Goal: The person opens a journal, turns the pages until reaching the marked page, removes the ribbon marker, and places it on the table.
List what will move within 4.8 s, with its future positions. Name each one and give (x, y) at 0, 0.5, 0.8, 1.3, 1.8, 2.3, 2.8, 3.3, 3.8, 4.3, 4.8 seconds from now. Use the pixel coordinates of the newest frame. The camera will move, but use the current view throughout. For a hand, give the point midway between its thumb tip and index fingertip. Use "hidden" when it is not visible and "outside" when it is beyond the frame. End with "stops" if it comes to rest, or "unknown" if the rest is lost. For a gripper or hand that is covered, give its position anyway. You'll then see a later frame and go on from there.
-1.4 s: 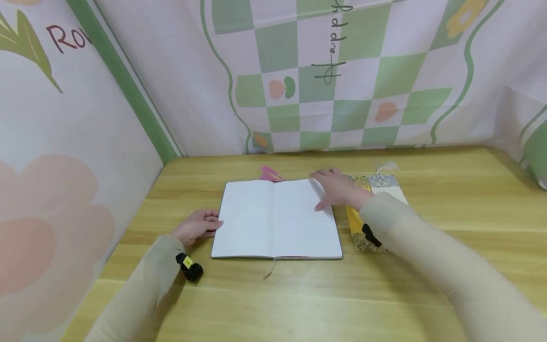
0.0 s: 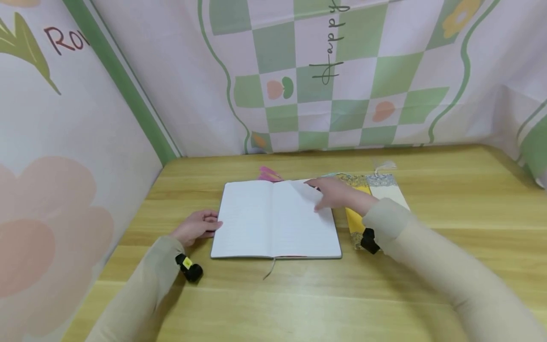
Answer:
right hand: (321, 194) (319, 183) (311, 179) (284, 206) (272, 234) (274, 240) (291, 217) (314, 197) (315, 195) (315, 196) (314, 203)

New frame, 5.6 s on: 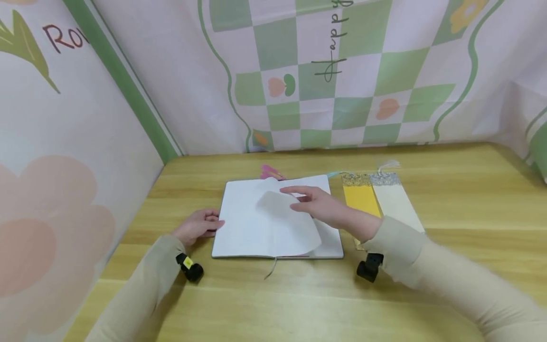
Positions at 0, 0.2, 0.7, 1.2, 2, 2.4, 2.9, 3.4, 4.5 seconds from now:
right hand: (297, 198) (292, 190) (270, 226) unknown

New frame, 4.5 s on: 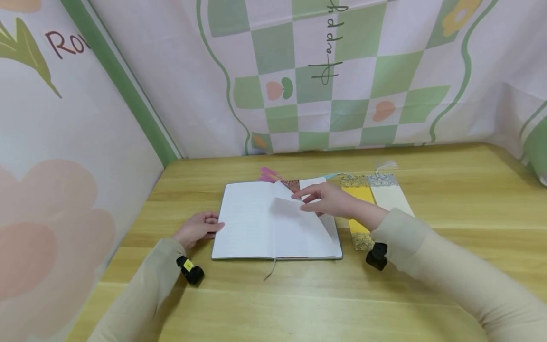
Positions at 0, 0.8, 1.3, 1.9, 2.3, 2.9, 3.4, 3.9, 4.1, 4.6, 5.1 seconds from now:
red bookmark with tassel: (291, 186) (291, 186) (291, 186) (291, 186) (291, 186) (290, 218) (290, 218) (291, 216) (291, 216) (292, 222) (317, 195)
right hand: (308, 203) (274, 223) (274, 244) (273, 233) (294, 198) (306, 192) (305, 193) (302, 193) (302, 190) (303, 190) (328, 160)

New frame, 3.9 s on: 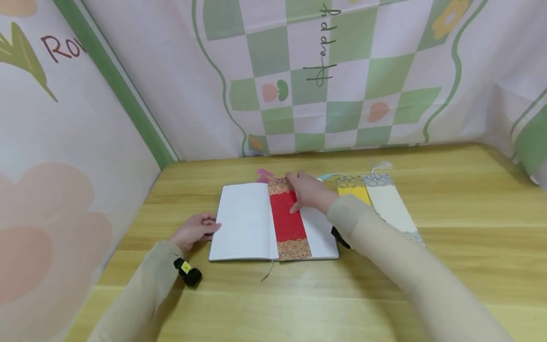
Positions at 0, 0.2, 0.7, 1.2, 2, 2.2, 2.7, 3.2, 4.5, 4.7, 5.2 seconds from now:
red bookmark with tassel: (287, 217) (287, 217) (289, 223) (313, 196) (410, 196) (431, 197) (430, 208) stops
right hand: (298, 194) (298, 191) (300, 191) (324, 161) unknown

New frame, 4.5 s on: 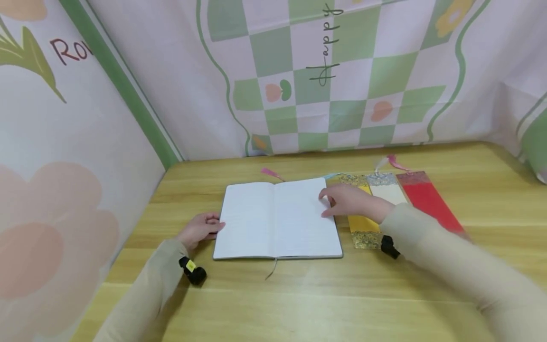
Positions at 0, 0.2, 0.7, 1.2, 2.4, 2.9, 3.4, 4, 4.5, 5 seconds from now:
right hand: (332, 208) (328, 205) (321, 196) (320, 194) (306, 204) (287, 203) (271, 233) (276, 238) (307, 213) (317, 195)

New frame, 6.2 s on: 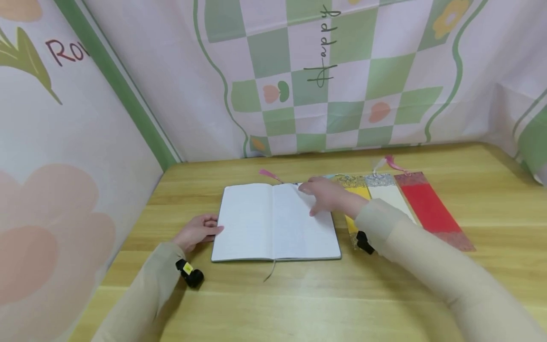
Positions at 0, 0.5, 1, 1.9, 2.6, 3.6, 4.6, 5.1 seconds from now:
grey-green bookmark with tassel: hidden (290, 187) (290, 187) (290, 187) (290, 187) (289, 219) stops
right hand: (315, 201) (306, 206) (292, 199) (265, 241) (274, 225) (299, 196) stops

